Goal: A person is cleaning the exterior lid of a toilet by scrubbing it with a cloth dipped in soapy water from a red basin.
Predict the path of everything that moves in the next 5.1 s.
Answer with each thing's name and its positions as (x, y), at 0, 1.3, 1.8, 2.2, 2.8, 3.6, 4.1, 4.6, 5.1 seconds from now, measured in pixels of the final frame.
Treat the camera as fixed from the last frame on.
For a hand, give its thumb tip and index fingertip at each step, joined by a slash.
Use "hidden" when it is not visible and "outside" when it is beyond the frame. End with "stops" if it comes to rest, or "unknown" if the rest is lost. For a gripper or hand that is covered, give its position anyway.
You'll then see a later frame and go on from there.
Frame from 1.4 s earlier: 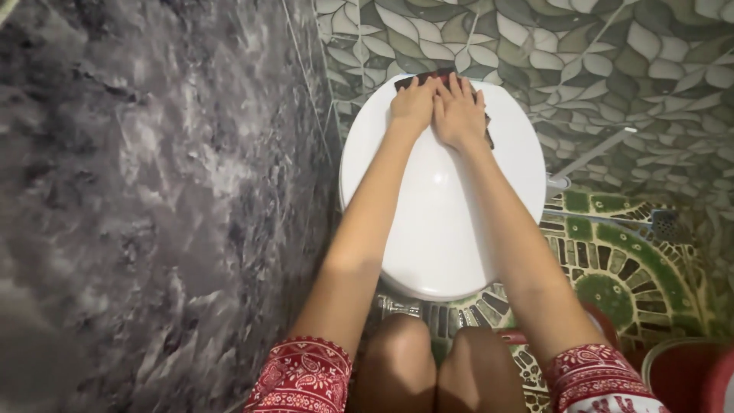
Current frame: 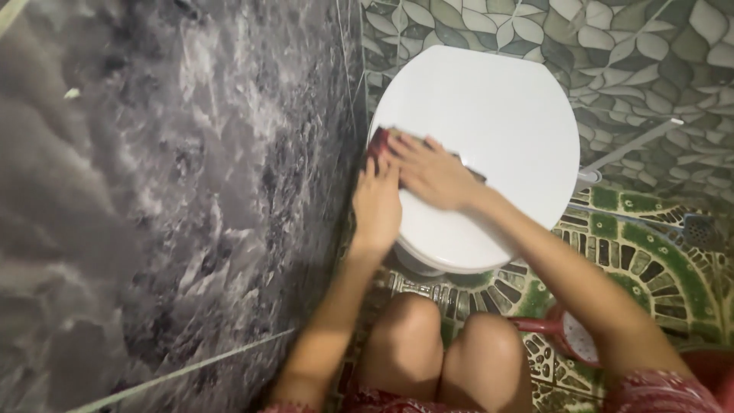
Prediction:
dark red cleaning cloth: (411, 161) (536, 94) (467, 216) (494, 203) (535, 74) (508, 201) (523, 185) (508, 66) (514, 86)
left hand: (390, 179)/(395, 165) (529, 102)/(534, 90) (462, 244)/(475, 228) (474, 225)/(489, 217) (521, 84)/(534, 70) (491, 225)/(508, 207) (506, 210)/(520, 194) (492, 80)/(504, 63) (493, 106)/(507, 87)
right hand: (399, 179)/(379, 156) (543, 107)/(539, 88) (469, 244)/(465, 211) (489, 230)/(485, 199) (540, 81)/(534, 64) (506, 227)/(502, 192) (520, 209)/(519, 178) (515, 78)/(506, 59) (521, 104)/(520, 79)

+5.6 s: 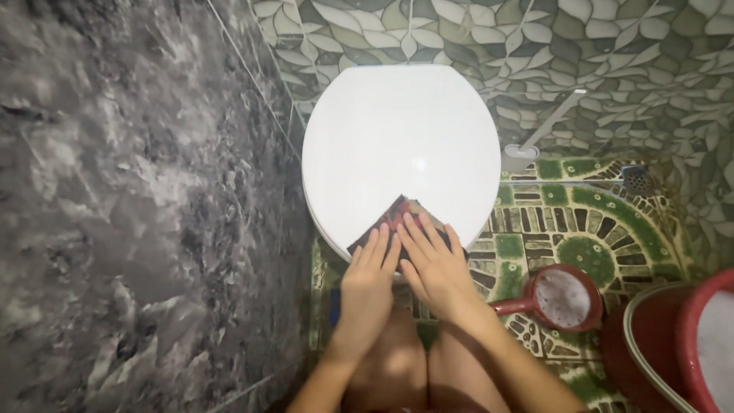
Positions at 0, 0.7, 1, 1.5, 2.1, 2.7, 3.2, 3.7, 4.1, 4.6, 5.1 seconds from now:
dark red cleaning cloth: (400, 231) (431, 117) (412, 81) (418, 119) (393, 236) (412, 112) (408, 81) (405, 209) (397, 232) (421, 111) (418, 77)
left hand: (390, 264)/(399, 236) (421, 134)/(434, 118) (401, 99)/(414, 79) (404, 141)/(415, 118) (374, 278)/(392, 244) (402, 143)/(414, 116) (394, 106)/(405, 80) (390, 244)/(406, 212) (376, 279)/(395, 235) (405, 140)/(421, 115) (404, 103)/(416, 78)
right hand: (403, 262)/(399, 226) (433, 135)/(430, 111) (416, 91)/(414, 72) (419, 133)/(418, 108) (397, 269)/(392, 233) (416, 130)/(410, 105) unknown

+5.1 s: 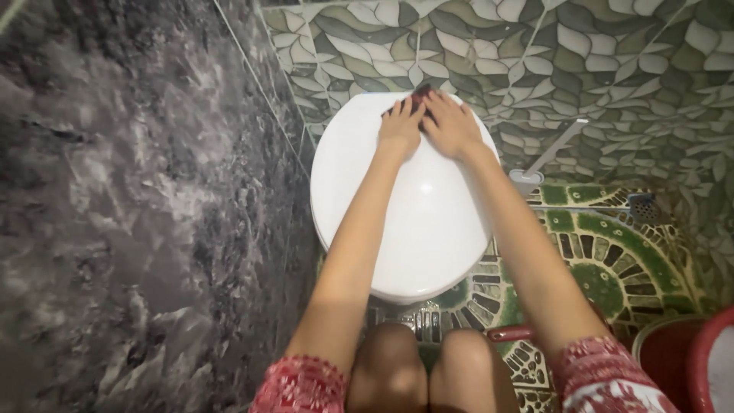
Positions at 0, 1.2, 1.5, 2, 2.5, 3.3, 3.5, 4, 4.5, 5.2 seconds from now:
dark red cleaning cloth: (422, 107) (428, 167) (423, 106) (427, 115) (431, 250) (440, 269) (451, 274) (518, 298) (650, 328) (591, 331)
left hand: (408, 130)/(420, 107) (412, 190)/(428, 166) (416, 127)/(424, 108) (414, 141)/(428, 117) (415, 281)/(430, 253) (432, 301)/(440, 278) (444, 305)/(445, 292) (512, 300)/(518, 298) (633, 321)/(640, 315) (589, 310)/(594, 306)
right hand: (420, 119)/(421, 101) (426, 187)/(426, 158) (424, 120)/(423, 101) (431, 131)/(431, 108) (431, 277)/(430, 242) (437, 316)/(436, 270) (454, 315)/(444, 284) (522, 315)/(519, 296) (650, 342)/(655, 326) (606, 332)/(603, 324)

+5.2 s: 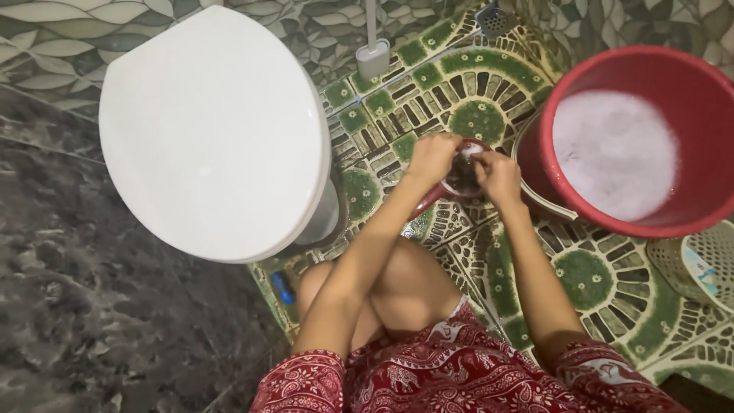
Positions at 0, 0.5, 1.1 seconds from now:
left hand: (455, 155)/(457, 148) (448, 141)/(450, 133) (240, 197)/(235, 191)
right hand: (476, 165)/(472, 160) (473, 146)/(467, 141) (283, 174)/(270, 175)

